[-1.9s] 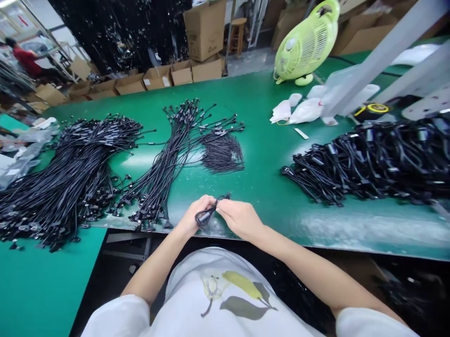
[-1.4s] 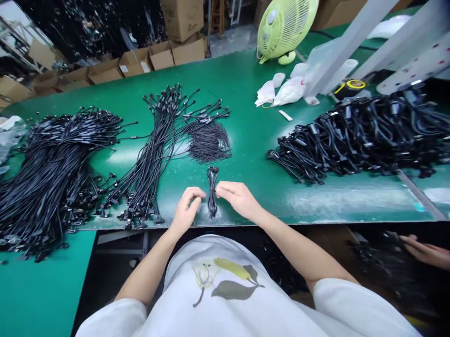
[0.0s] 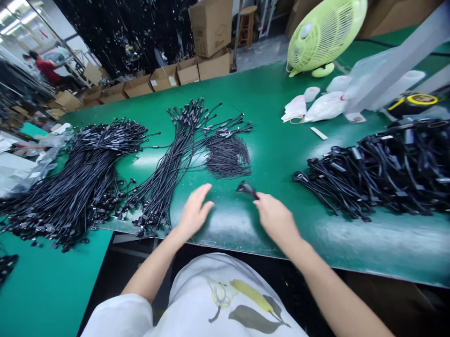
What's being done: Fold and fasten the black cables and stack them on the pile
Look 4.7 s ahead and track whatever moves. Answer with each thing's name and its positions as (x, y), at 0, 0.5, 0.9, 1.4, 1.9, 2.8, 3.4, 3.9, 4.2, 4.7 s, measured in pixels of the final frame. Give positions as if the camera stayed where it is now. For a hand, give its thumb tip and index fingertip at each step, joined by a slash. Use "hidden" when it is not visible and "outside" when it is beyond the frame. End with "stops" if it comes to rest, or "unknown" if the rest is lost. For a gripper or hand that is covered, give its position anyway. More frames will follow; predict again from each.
black cable: hidden (168, 183) (198, 197) (193, 197) (187, 197) (212, 211) (199, 205) (210, 222) (214, 229) (220, 236)
left hand: (209, 201)/(207, 185) (168, 186)/(170, 184) (168, 229)/(179, 210) (124, 217)/(131, 218) (158, 199)/(167, 195) (198, 197)/(211, 208) (190, 196)/(200, 204) (218, 235)/(220, 238) (226, 245)/(230, 247) (222, 241)/(227, 245)
right hand: (261, 201)/(257, 193) (408, 153)/(380, 147) (206, 160)/(202, 157) (219, 196)/(224, 195) (256, 201)/(252, 197) (221, 193)/(221, 201) (220, 191)/(219, 205) (211, 208)/(212, 215) (211, 213)/(219, 211) (218, 192)/(216, 201)

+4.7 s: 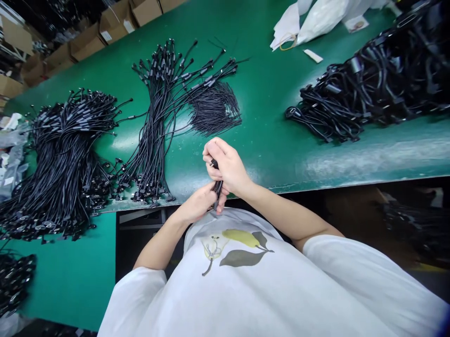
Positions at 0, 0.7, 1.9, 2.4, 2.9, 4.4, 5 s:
black cable: (218, 186) (219, 180) (193, 155) (209, 159) (205, 168) (220, 166) (200, 167)
left hand: (220, 190)/(226, 194) (224, 179)/(220, 191) (195, 160)/(200, 167) (206, 165)/(211, 158) (213, 174)/(213, 165) (213, 170)/(228, 184) (206, 166)/(212, 168)
right hand: (207, 141)/(208, 153) (227, 179)/(225, 184) (231, 119)/(233, 122) (213, 171)/(211, 173) (210, 179)/(210, 177) (223, 166)/(228, 175) (218, 170)/(219, 173)

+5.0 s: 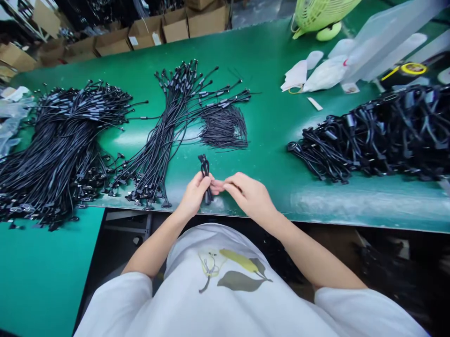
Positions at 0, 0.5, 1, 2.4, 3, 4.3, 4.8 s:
black cable: (206, 178) (222, 171) (220, 171) (223, 176) (224, 171) hidden hidden
left hand: (213, 178)/(217, 182) (210, 180)/(208, 163) (213, 172)/(213, 163) (224, 178)/(222, 172) (221, 167)/(228, 155) (169, 154)/(166, 143) (150, 141)/(150, 145)
right hand: (224, 184)/(223, 187) (233, 176)/(233, 170) (233, 172)/(232, 172) (224, 181)/(222, 170) (222, 179)/(223, 169) (273, 119)/(267, 122) (171, 74)/(171, 76)

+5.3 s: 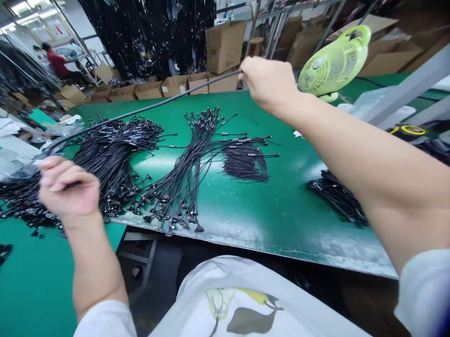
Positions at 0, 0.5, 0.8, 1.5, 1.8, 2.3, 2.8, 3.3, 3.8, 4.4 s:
black cable: (144, 110) (237, 194) (221, 177) (246, 198) (249, 203) (254, 225) (258, 226) (262, 221) (269, 223) (244, 219)
left hand: (54, 160)/(49, 161) (226, 206)/(235, 212) (192, 181)/(199, 178) (242, 196)/(243, 203) (240, 200)/(240, 213) (264, 233)/(264, 232) (248, 212)/(271, 235) (260, 210)/(278, 230) (265, 223)/(272, 232) (247, 218)/(245, 227)
right hand: (242, 74)/(245, 71) (256, 179)/(260, 179) (286, 187)/(277, 182) (259, 184)/(253, 194) (265, 186)/(260, 196) (250, 192)/(245, 195) (259, 193)/(252, 196) (269, 187)/(261, 192) (264, 187)/(263, 187) (252, 219)/(250, 220)

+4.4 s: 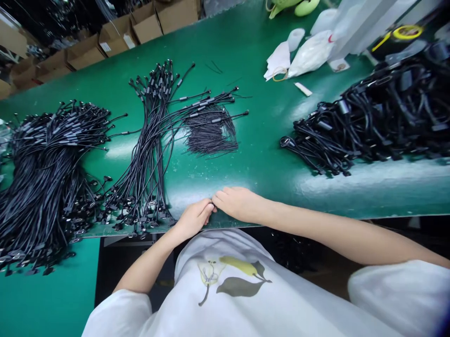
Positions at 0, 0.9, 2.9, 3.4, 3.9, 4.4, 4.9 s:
black cable: (212, 204) (182, 190) hidden (200, 192) (202, 199) (196, 211) (219, 193)
left hand: (213, 204)/(215, 212) (182, 192)/(187, 200) unknown
right hand: (219, 203)/(220, 203) (225, 141)/(224, 142) unknown

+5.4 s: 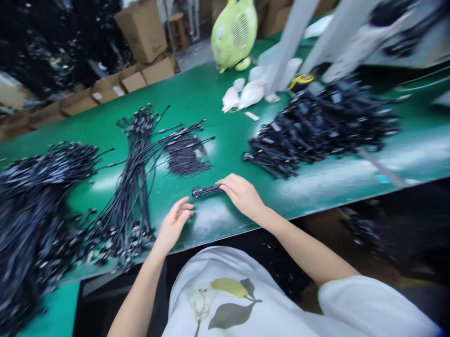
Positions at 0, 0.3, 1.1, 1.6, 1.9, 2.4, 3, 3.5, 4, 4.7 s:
black cable: (209, 191) (339, 100) hidden hidden hidden hidden hidden hidden hidden hidden
black cable: hidden hidden hidden (88, 187) (82, 181) (135, 196) (142, 191) (167, 216) (166, 214) (176, 215)
left hand: (187, 210)/(187, 200) (144, 213)/(136, 203) (112, 202)/(116, 200) (49, 265)/(63, 265) (19, 263)/(34, 252) (97, 213)/(109, 209) (119, 199)/(128, 199) (148, 215)/(161, 217) (149, 207)/(164, 223) (174, 219)/(180, 233)
right hand: (221, 186)/(216, 186) (357, 104)/(346, 101) (173, 168)/(176, 169) (110, 125)/(119, 128) (160, 169)/(166, 168) (193, 180)/(192, 177) (197, 195)/(194, 195) (162, 214)/(166, 195) (174, 189)/(179, 199) (163, 209)/(164, 202)

